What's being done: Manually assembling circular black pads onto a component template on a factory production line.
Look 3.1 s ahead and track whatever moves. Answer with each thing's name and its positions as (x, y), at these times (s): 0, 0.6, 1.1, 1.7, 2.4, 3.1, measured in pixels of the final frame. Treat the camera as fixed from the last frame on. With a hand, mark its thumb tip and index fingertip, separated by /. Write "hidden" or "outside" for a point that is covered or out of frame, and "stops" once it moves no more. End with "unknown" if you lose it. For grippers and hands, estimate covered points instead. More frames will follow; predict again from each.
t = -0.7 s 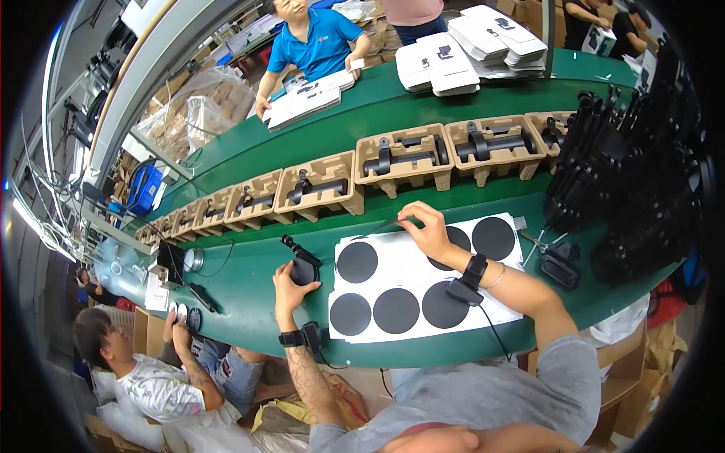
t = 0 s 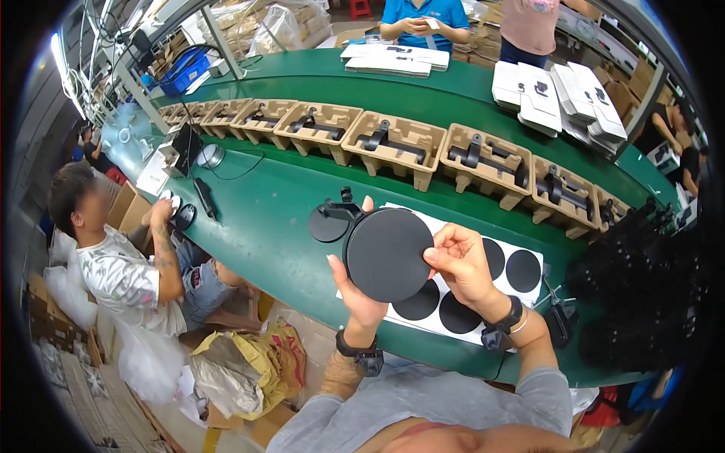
round black adhesive pad: (390, 255) (395, 265) (382, 273) (347, 251) (410, 150) hidden
black round stand base with hinged arm: (385, 254) (390, 262) (377, 272) (344, 255) (408, 149) hidden
left hand: (320, 251)/(361, 205) (342, 274)/(374, 209) (361, 295)/(364, 219) (342, 272)/(325, 223) (278, 249)/(267, 231) (341, 260)/(339, 236)
right hand: (427, 252)/(431, 248) (431, 268)/(441, 264) (411, 270)/(426, 271) (367, 289)/(358, 270) (420, 145)/(429, 125) (392, 186)/(407, 180)

